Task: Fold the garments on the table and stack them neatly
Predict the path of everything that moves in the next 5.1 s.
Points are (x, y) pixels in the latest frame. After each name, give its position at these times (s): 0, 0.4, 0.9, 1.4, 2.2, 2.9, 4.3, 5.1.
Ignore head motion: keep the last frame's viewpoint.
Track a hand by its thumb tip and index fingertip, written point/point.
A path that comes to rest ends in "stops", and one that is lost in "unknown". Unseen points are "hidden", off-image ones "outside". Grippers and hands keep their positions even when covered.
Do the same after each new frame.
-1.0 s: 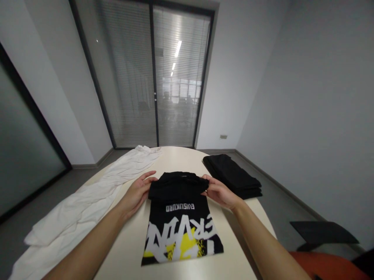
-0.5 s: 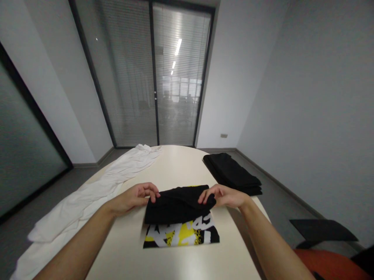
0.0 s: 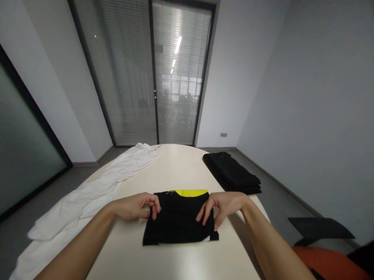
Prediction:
black T-shirt with yellow and white print: (181, 217) (181, 219) (182, 218) (181, 217) (182, 211) (182, 211) (186, 204) (194, 204)
left hand: (147, 220)/(158, 213) (152, 214)/(160, 214) (154, 199)/(160, 191) (155, 196)/(160, 193) (155, 189)/(159, 188) (171, 220)/(179, 195) (173, 207)/(177, 208) (183, 220)/(189, 200)
right hand: (219, 235)/(202, 226) (215, 221)/(207, 221) (211, 201)/(202, 190) (203, 202)/(196, 194) (201, 189)/(195, 186) (189, 200)/(186, 183) (203, 181)/(209, 188) (199, 183)/(202, 185)

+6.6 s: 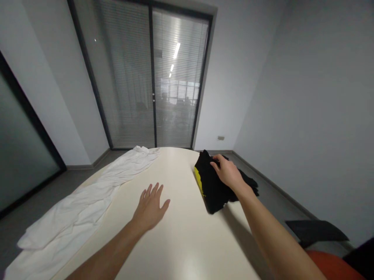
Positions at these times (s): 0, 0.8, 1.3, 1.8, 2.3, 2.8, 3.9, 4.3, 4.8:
black T-shirt with yellow and white print: (215, 184) (231, 159) (229, 162) (231, 170) stops
white shirt: (92, 212) (92, 212) (92, 212) (92, 212) (92, 212) (97, 207) (145, 198) (156, 206) (156, 207)
right hand: (212, 163)/(213, 160) (229, 144)/(230, 143) (228, 148)/(230, 147) (219, 159)/(221, 156) (202, 167)/(203, 163) (188, 183)/(187, 183) (185, 195)/(182, 195) (188, 190)/(190, 190) (188, 191)/(188, 190)

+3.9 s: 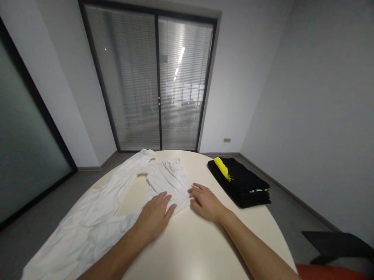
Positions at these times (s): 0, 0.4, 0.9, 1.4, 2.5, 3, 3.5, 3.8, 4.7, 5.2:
white shirt: (153, 202) (164, 211) (164, 212) (164, 213) (159, 213) (156, 211) (155, 211) (157, 208) (163, 206) (161, 197)
left hand: (175, 206)/(173, 197) (174, 200)/(176, 202) (158, 198)/(159, 195) (143, 191)/(143, 194) (158, 200)/(161, 197) (144, 184)/(146, 179) (167, 206)/(167, 203) (159, 189)/(158, 192) (165, 200)/(170, 195) (149, 182)/(149, 178)
right hand: (193, 200)/(189, 200) (196, 195)/(197, 195) (196, 196)/(195, 195) (199, 194)/(198, 195) (185, 221)/(179, 212) (191, 202)/(190, 194) (189, 200)/(189, 199) (198, 192)/(194, 188) (195, 199)/(188, 186) (207, 184)/(203, 179)

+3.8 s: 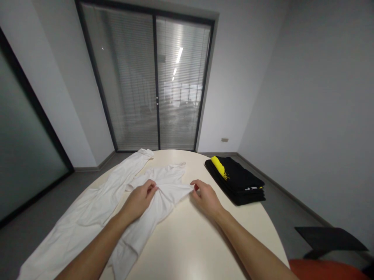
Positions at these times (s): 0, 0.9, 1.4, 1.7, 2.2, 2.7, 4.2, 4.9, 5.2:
white shirt: (154, 205) (161, 204) (159, 195) (163, 195) (162, 191) (166, 193) (183, 221) (186, 231) (186, 231)
left hand: (157, 187)/(156, 190) (163, 198)/(167, 193) (147, 180)/(147, 176) (162, 199)/(161, 189) (148, 177)/(147, 178) (161, 205)/(164, 186) (144, 182)/(145, 186) (166, 206)/(164, 209) (164, 209)/(170, 195)
right hand: (195, 190)/(191, 186) (192, 197)/(185, 184) (203, 182)/(201, 177) (201, 182)/(199, 183) (206, 177)/(202, 178) (198, 191)/(195, 184) (198, 187)/(195, 185) (191, 196)/(188, 186) (195, 189)/(195, 192)

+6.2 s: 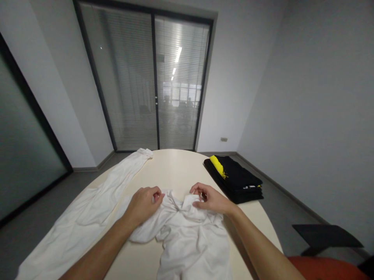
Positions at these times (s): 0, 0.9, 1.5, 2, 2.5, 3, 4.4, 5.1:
white shirt: (184, 233) (185, 235) (184, 237) (188, 226) (189, 227) (185, 218) (176, 218) (173, 203)
left hand: (162, 196)/(162, 199) (172, 213)/(175, 209) (169, 205)/(169, 206) (150, 185)/(153, 187) (162, 191)/(162, 184) (147, 180)/(148, 174) (168, 206)/(173, 203) (147, 182)/(149, 177)
right hand: (194, 204)/(192, 196) (195, 196)/(187, 190) (187, 211)/(185, 208) (200, 184)/(200, 180) (197, 196)/(195, 178) (205, 178)/(201, 170) (192, 199)/(187, 191) (200, 184)/(199, 176)

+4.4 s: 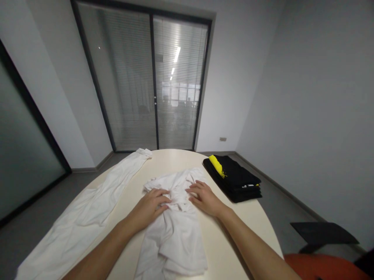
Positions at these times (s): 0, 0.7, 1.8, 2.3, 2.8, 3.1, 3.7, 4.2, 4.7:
white shirt: (175, 218) (172, 202) (174, 195) (176, 194) (177, 193) (175, 193) (176, 185) (179, 212) (178, 220)
left hand: (167, 206)/(172, 202) (147, 182)/(148, 177) (159, 200)/(162, 189) (157, 197)/(158, 197) (160, 212)/(162, 203) (160, 207)/(164, 199) (144, 178)/(147, 179) (161, 203)/(163, 214) (165, 212)/(169, 205)
right hand: (191, 198)/(187, 191) (199, 184)/(199, 176) (193, 194)/(197, 173) (194, 199)/(196, 183) (188, 213)/(186, 201) (192, 195)/(189, 194) (217, 168)/(214, 167) (208, 186)/(205, 190) (196, 211)/(194, 209)

